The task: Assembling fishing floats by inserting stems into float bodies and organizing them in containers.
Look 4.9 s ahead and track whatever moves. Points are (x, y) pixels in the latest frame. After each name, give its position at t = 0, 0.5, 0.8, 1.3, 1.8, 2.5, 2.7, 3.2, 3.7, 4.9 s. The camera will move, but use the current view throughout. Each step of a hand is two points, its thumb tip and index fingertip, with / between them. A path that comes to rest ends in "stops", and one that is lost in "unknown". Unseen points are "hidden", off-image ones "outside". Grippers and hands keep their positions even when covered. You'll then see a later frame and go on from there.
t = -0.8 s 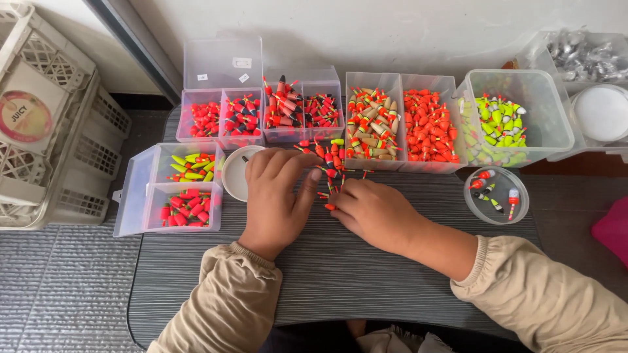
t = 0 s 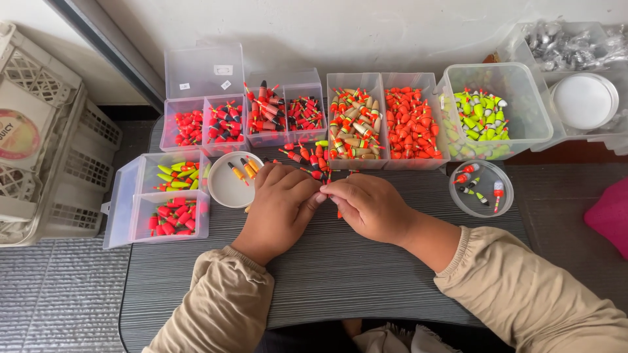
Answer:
small orange fishing float: (323, 193) (324, 196) (323, 194) (325, 194) (324, 196) (331, 201) (331, 199) (381, 137) hidden hidden
small orange fishing float: (339, 214) (339, 214) (339, 214) (339, 214) (339, 214) (339, 214) (339, 214) (339, 214) (347, 215) (327, 196)
left hand: (324, 194)/(322, 191) (327, 196)/(321, 191) (329, 198)/(322, 190) (327, 197)/(322, 190) (331, 201)/(325, 190) (333, 202)/(328, 196) (333, 202)/(328, 194) (314, 183)/(314, 173) (315, 189)/(316, 181) (329, 198)/(321, 193)
right hand: (335, 196)/(321, 186) (336, 197)/(328, 195) (336, 197)/(329, 196) (337, 196)/(330, 195) (337, 195)/(331, 197) (340, 198)/(338, 203) (340, 199)/(338, 203) (391, 149)/(388, 145) (356, 212)/(353, 203) (338, 196)/(339, 195)

